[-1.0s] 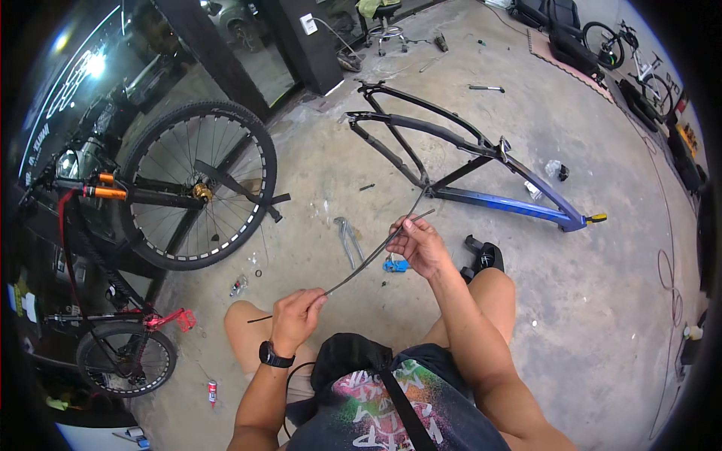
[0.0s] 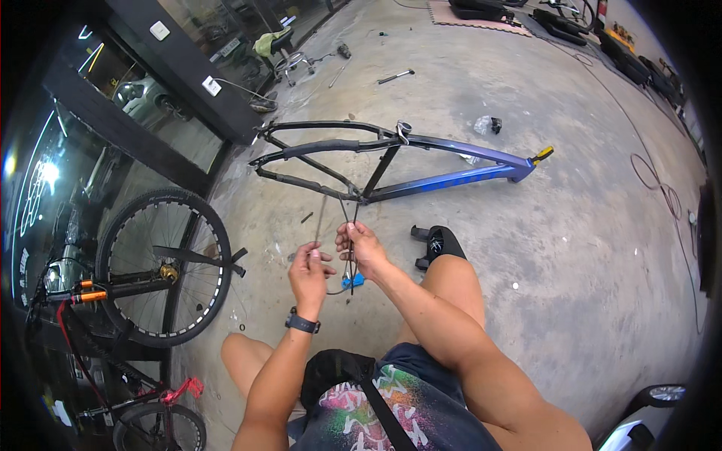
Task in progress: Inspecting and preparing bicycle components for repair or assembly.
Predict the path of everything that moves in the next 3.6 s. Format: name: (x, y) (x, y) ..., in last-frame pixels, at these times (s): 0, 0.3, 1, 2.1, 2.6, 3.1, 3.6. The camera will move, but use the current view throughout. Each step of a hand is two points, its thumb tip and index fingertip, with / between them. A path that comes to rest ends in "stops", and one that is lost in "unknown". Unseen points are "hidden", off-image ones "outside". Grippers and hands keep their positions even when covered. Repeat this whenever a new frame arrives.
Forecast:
bunch of thin black bicycle cable housings: (351, 242) (349, 231) (319, 250) (212, 284) (299, 215) (321, 217) (446, 106)
left hand: (315, 251)/(318, 246) (351, 251)/(342, 237) (327, 259)/(327, 261) (223, 285)/(230, 292) (305, 208)/(316, 205) (324, 213)/(328, 213) (342, 305)/(337, 276)
right hand: (349, 224)/(340, 231) (350, 221)/(344, 231) (322, 240)/(316, 243) (425, 117)/(436, 114) (314, 274)/(327, 208) (332, 243)/(332, 222) (456, 117)/(450, 105)

